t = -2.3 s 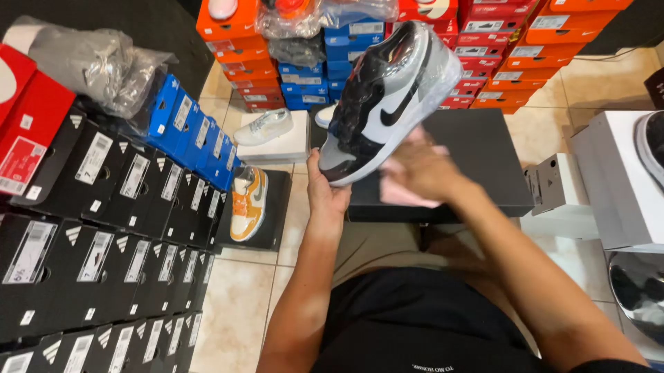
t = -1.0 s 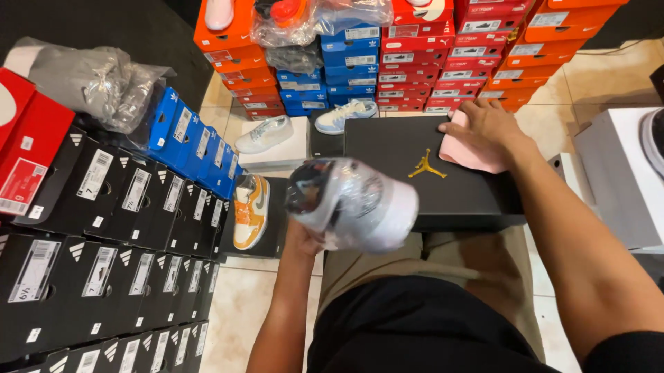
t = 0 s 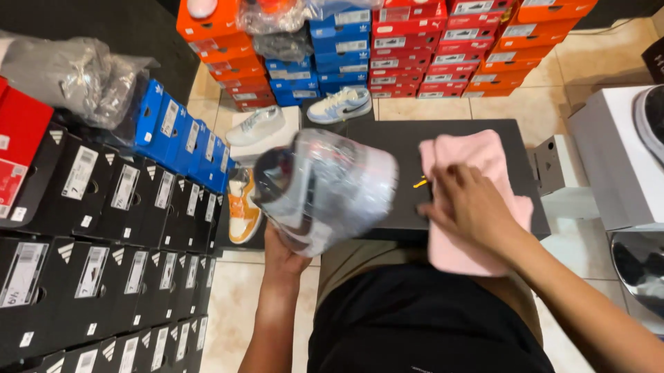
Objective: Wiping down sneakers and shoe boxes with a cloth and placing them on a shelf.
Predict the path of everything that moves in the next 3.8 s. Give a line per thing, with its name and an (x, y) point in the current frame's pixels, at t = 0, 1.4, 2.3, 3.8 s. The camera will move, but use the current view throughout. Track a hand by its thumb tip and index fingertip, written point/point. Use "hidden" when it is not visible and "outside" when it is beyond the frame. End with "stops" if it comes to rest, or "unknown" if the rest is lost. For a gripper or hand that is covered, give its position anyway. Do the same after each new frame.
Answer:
grey, black and white plastic-wrapped sneaker: (324, 192) (380, 237) (358, 232) (304, 179)
pink cloth: (475, 202) (414, 145) (388, 143) (430, 151)
left hand: (298, 194)/(314, 188) (295, 199)/(309, 187) (265, 205)/(287, 191) (235, 199)/(250, 199)
right hand: (422, 211)/(434, 168) (390, 146)/(392, 120) (353, 149)/(358, 123) (403, 153)/(392, 129)

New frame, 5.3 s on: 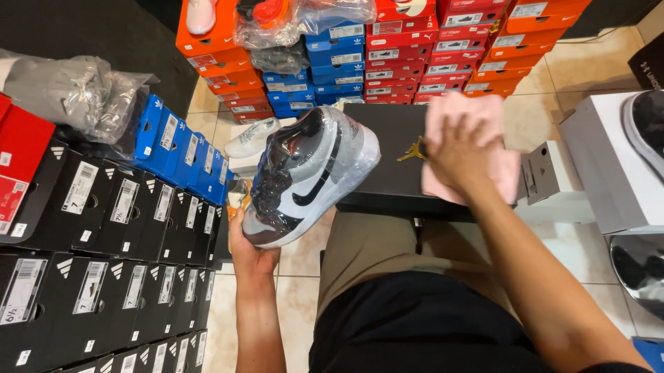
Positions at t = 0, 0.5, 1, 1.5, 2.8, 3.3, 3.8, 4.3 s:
grey, black and white plastic-wrapped sneaker: (309, 176) (313, 176) (379, 133) (432, 136) (435, 156) stops
black Jordan shoe box: (415, 164) (415, 164) (415, 164) (415, 164) (434, 188) (434, 196) (431, 193) (446, 186)
pink cloth: (469, 147) (394, 161) (443, 174) (519, 159) (533, 135) (387, 129) (550, 79) (397, 200)
left hand: (240, 204)/(252, 202) (242, 202)/(257, 198) (292, 149)/(305, 147) (357, 103)/(360, 125) (356, 188)/(343, 155) (364, 200)/(342, 163) (362, 181)/(342, 156) (347, 188)/(337, 170)
right hand: (427, 142)/(448, 120) (346, 169)/(340, 132) (403, 142)/(411, 133) (539, 122)/(527, 116) (555, 107)/(514, 93) (402, 124)/(380, 106) (529, 51)/(537, 28) (412, 227)/(394, 209)

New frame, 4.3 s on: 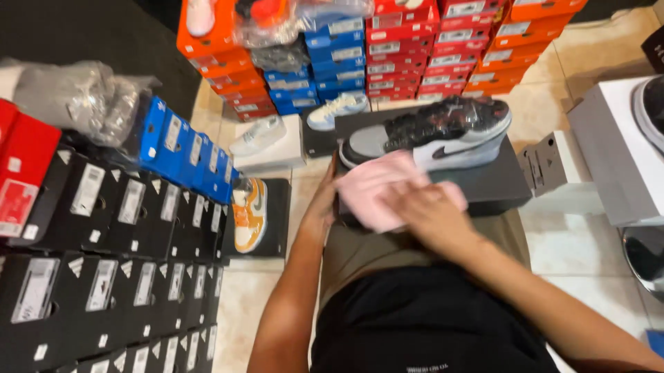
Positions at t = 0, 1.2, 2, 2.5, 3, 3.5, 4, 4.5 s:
grey, black and white plastic-wrapped sneaker: (434, 135) (293, 84) (295, 127) (282, 145) (248, 152) (256, 152) (272, 152) (387, 119)
black Jordan shoe box: (441, 174) (427, 153) stops
pink cloth: (389, 190) (367, 147) (365, 156) (483, 133) (357, 148) (485, 131) (356, 143) (490, 132)
left hand: (343, 179)/(333, 161) (314, 138)/(248, 98) (312, 174)/(243, 137) (300, 184)/(238, 154) (273, 188)/(202, 170) (280, 189)/(214, 169) (292, 192)/(226, 168) (380, 165)/(343, 107)
right hand: (404, 217)/(385, 198) (352, 169)/(341, 144) (345, 174)/(340, 146) (452, 149)/(457, 122) (350, 173)/(334, 150) (453, 140)/(461, 115) (340, 168)/(331, 143) (495, 138)/(491, 104)

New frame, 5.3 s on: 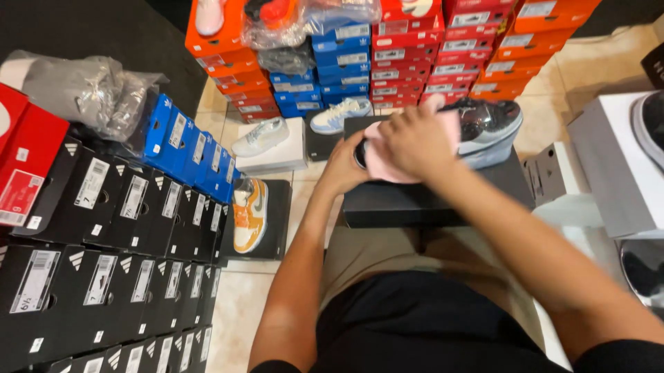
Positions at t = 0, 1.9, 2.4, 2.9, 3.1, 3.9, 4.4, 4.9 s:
black Jordan shoe box: (436, 186) (486, 77) outside hidden hidden hidden hidden hidden
left hand: (381, 172)/(374, 130) (381, 96)/(372, 83) outside unknown

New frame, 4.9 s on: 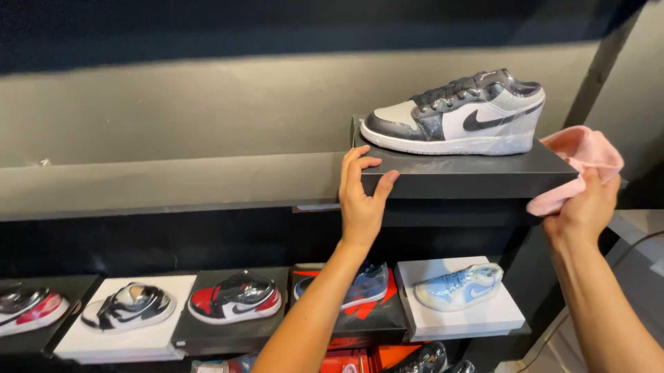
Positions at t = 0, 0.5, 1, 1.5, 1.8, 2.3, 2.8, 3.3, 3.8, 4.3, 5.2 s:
black Jordan shoe box: (461, 174) (519, 155) (539, 154) (537, 150) (544, 150) (544, 150) (542, 151) (541, 151) (539, 149) stops
pink cloth: (579, 166) (661, 186) outside (647, 141) outside (646, 203) (643, 203) (637, 205) stops
left hand: (391, 172)/(379, 164) (475, 188)/(454, 145) (489, 187)/(477, 136) (494, 186)/(488, 144) (493, 184)/(489, 144) (491, 194)/(486, 136) (482, 201)/(488, 136) (480, 201)/(489, 140) stops
right hand: (588, 172)/(595, 162) outside outside (661, 148)/(646, 129) outside (631, 185)/(648, 128) (618, 171)/(649, 130) stops

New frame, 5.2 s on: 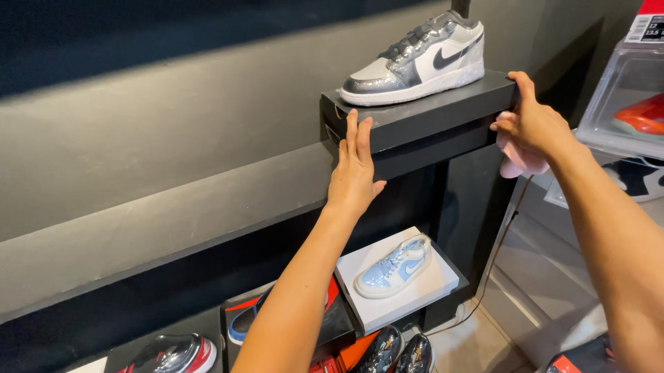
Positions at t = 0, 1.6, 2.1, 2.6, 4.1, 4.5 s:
black Jordan shoe box: (420, 122) (414, 149) hidden hidden hidden hidden
pink cloth: (519, 153) hidden outside hidden outside outside

